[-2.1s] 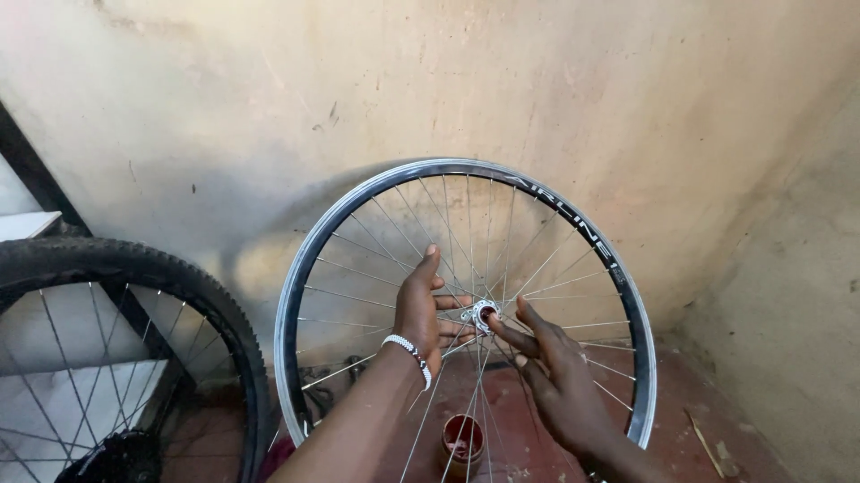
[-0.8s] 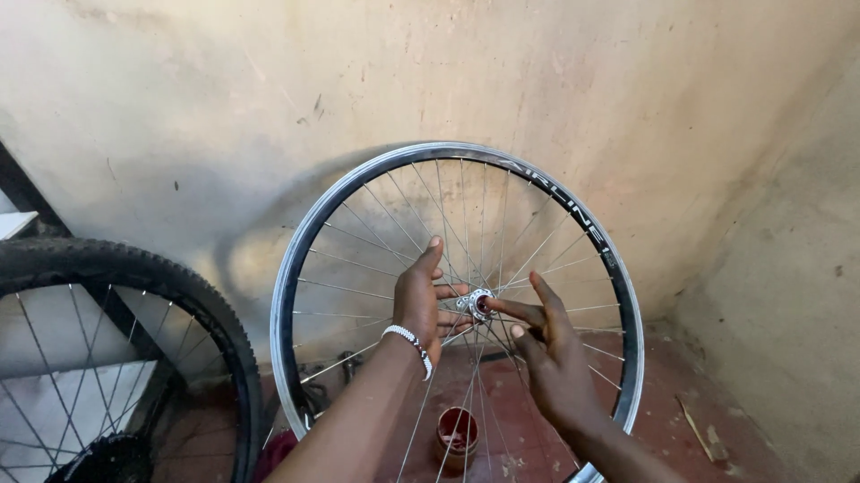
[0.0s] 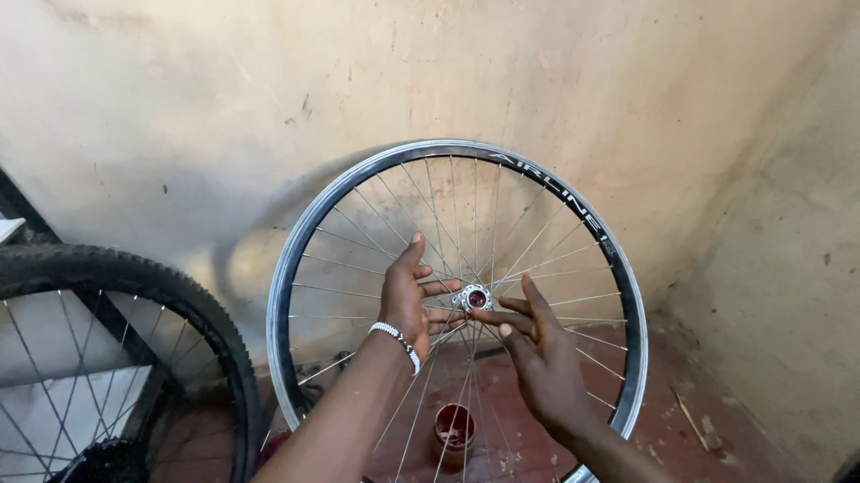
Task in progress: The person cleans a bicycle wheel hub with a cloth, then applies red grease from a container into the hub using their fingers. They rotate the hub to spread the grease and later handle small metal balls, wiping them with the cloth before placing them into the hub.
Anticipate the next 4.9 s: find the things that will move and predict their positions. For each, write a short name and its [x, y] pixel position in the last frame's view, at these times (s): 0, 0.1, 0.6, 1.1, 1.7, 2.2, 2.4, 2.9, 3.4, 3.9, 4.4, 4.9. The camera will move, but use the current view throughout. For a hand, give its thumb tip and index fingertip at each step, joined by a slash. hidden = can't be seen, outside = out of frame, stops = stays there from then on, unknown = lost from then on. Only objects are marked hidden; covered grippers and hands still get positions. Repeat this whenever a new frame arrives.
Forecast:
tireless bicycle wheel with black and silver rim: [470, 299] [472, 300] [471, 301] [469, 300] [458, 297] [446, 295] [447, 296] [446, 301] [429, 304] [440, 290] [422, 291] [418, 311]
left hand: [411, 238]/[432, 266] [411, 238]/[432, 266] [411, 238]/[431, 266] [413, 238]/[431, 264] [431, 253]/[431, 266] [429, 262]/[417, 261] [433, 270]/[421, 266] [434, 266]/[430, 268] [431, 276]/[413, 269] [438, 275]/[435, 260] [415, 290]/[415, 280] [414, 314]/[414, 311]
right hand: [509, 333]/[529, 276] [513, 326]/[533, 271] [503, 332]/[514, 283] [496, 340]/[504, 274] [498, 312]/[498, 273] [504, 317]/[486, 293] [480, 332]/[469, 295] [479, 347]/[470, 292] [465, 333]/[480, 337] [499, 314]/[513, 317] [487, 320]/[494, 320] [473, 386]/[470, 377]

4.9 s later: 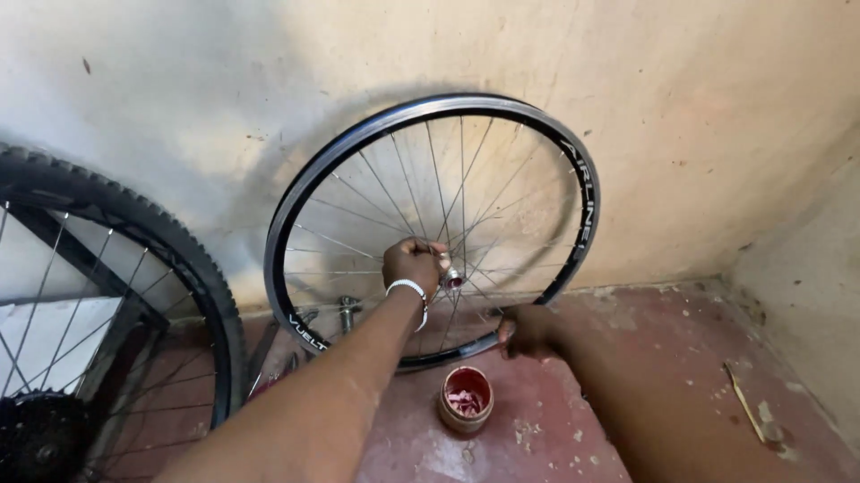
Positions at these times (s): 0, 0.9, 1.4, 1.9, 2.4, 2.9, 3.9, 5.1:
tireless bicycle wheel with black and silver rim: [446, 263] [450, 233] stops
open jar of red grease: [465, 400] [487, 366] [483, 225] [429, 148] [447, 198] [404, 159] [468, 207] [410, 195]
left hand: [438, 263]/[438, 259] [418, 244]/[423, 256] [388, 123]/[469, 209] outside/[431, 147] [371, 70]/[433, 184] [320, 95]/[445, 134] [379, 137]/[462, 172] [320, 136]/[419, 172]
right hand: [506, 356]/[502, 343] [466, 393]/[529, 339] [486, 334]/[597, 166] [511, 325]/[497, 212] [450, 381]/[479, 258] [443, 332]/[437, 191] [446, 278]/[420, 310] [511, 225]/[459, 201]

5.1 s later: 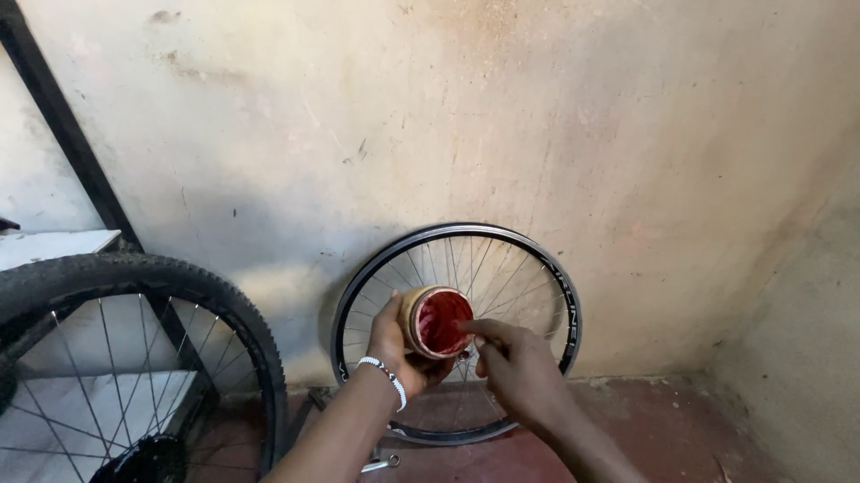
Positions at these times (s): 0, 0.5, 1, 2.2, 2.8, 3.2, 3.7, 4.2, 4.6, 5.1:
tireless bicycle wheel with black and silver rim: [457, 341] [457, 341] [457, 341] [457, 341] [457, 341] [457, 341] [457, 341] [458, 345] [474, 372] [496, 391]
open jar of red grease: [435, 322] [437, 316] [435, 308] [436, 307] [443, 395] [459, 472] outside outside stops
left hand: [391, 291]/[440, 307] [402, 278]/[420, 302] [399, 274]/[427, 288] [403, 272]/[421, 284] [410, 341]/[444, 372] [402, 412]/[416, 442] [416, 446]/[408, 473] [321, 328]/[335, 361] [335, 347]/[342, 351] [321, 356]/[315, 352]
right hand: [484, 344]/[460, 329] [469, 387]/[444, 355] [481, 357]/[452, 344] [470, 356]/[446, 338] [517, 357]/[509, 356] [487, 457]/[481, 462] outside [627, 341]/[632, 342] [629, 338]/[626, 351] [666, 361]/[670, 378]

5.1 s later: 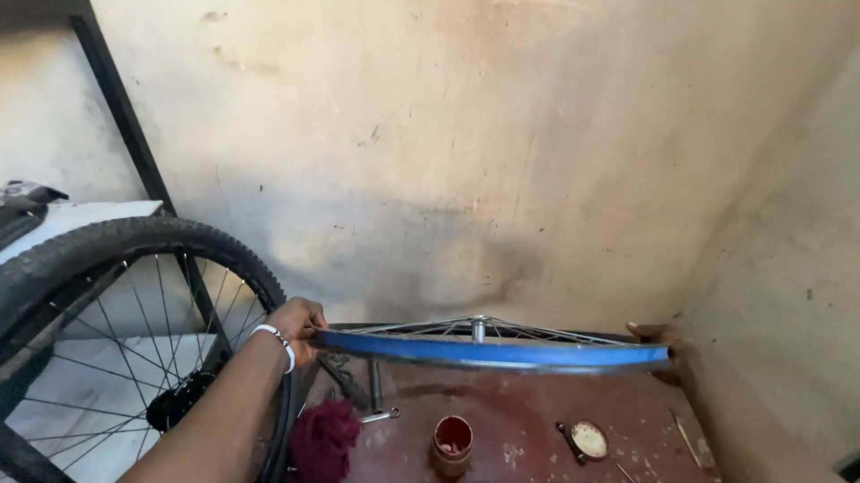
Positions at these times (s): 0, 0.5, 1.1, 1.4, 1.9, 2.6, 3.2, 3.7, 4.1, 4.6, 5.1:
tireless bicycle wheel with black and silver rim: [478, 342] [491, 301] [467, 298] [473, 295] [462, 266] [462, 265] [468, 268] [472, 267] [479, 268] [485, 272] [487, 266]
left hand: [327, 321]/[321, 319] [352, 282]/[328, 256] [460, 331]/[450, 258] [470, 337]/[460, 277] [473, 299]/[451, 250] [482, 295]/[454, 249] [482, 294]/[460, 249] [485, 292]/[463, 250] [484, 288]/[465, 252] [494, 294]/[468, 259] [483, 285]/[464, 263]
right hand: [633, 320]/[636, 334] [682, 269]/[669, 298] [641, 214]/[642, 244] [639, 240]/[688, 232] [499, 284]/[493, 254] [478, 284]/[474, 265] [479, 282]/[474, 268] [493, 282]/[480, 272] [502, 290]/[489, 268] [501, 285]/[518, 234] [508, 289]/[524, 216]

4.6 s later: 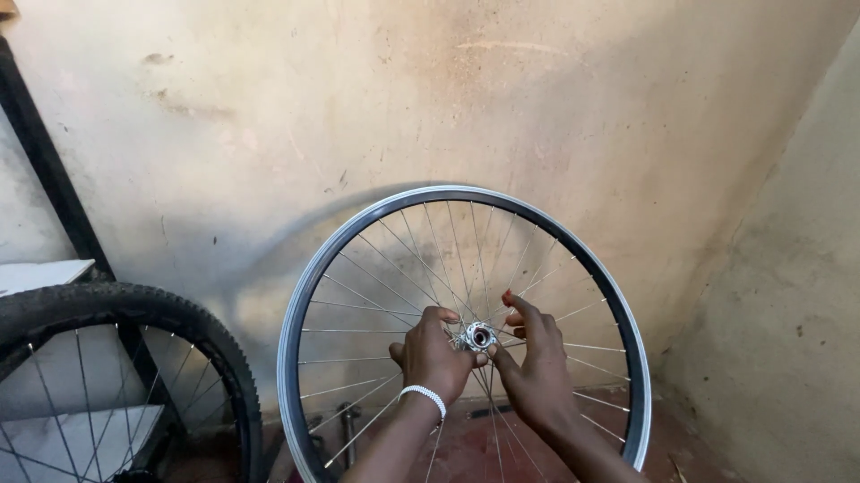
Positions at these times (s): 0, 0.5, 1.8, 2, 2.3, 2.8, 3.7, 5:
tireless bicycle wheel with black and silver rim: [476, 338] [477, 331] [488, 322] [494, 333] [489, 337] [472, 336] [469, 340] [480, 350]
left hand: [486, 361]/[456, 322] [473, 351]/[450, 326] [439, 340]/[437, 305] [462, 373]/[450, 312] [476, 388]/[465, 372] [474, 372]/[457, 371] [476, 374]/[455, 370] [490, 379]/[463, 380]
right hand: [494, 353]/[509, 296] [501, 356]/[515, 276] [511, 318]/[547, 226] [514, 325]/[532, 231] [515, 319]/[501, 244] [491, 361]/[476, 325] [493, 360]/[479, 336] [505, 366]/[501, 333]

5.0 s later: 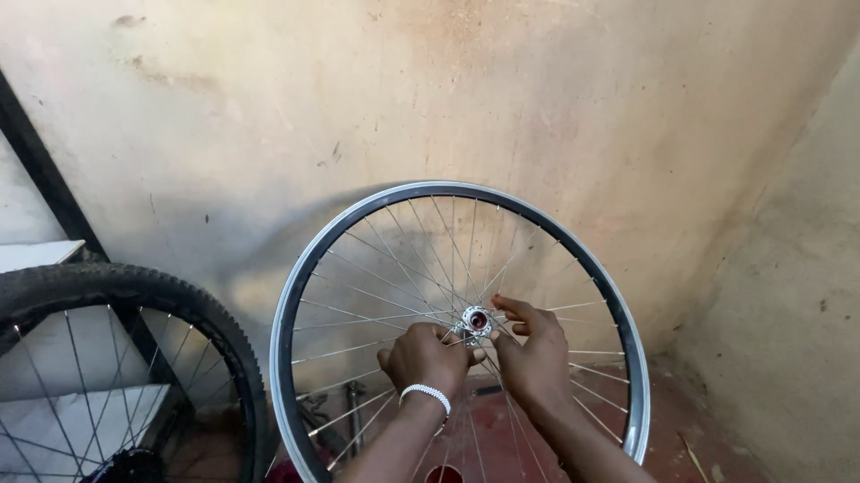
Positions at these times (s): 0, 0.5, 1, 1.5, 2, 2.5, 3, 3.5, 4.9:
tireless bicycle wheel with black and silver rim: [473, 325] [491, 317] [497, 327] [508, 333] [478, 329] [476, 316] [471, 311] [471, 311] [441, 294]
left hand: [484, 354]/[456, 355] [488, 363]/[485, 355] [482, 345]/[471, 329] [492, 364]/[477, 310] [492, 371]/[468, 343] [489, 350]/[464, 334] [473, 343]/[457, 330] [466, 341]/[456, 330] [447, 328]/[436, 311]
right hand: [499, 341]/[495, 307] [485, 347]/[530, 262] [510, 328]/[554, 241] [509, 302]/[527, 225] [500, 309]/[496, 274] [492, 353]/[484, 305] [480, 352]/[472, 310] [487, 326]/[467, 334] [503, 346]/[489, 335]

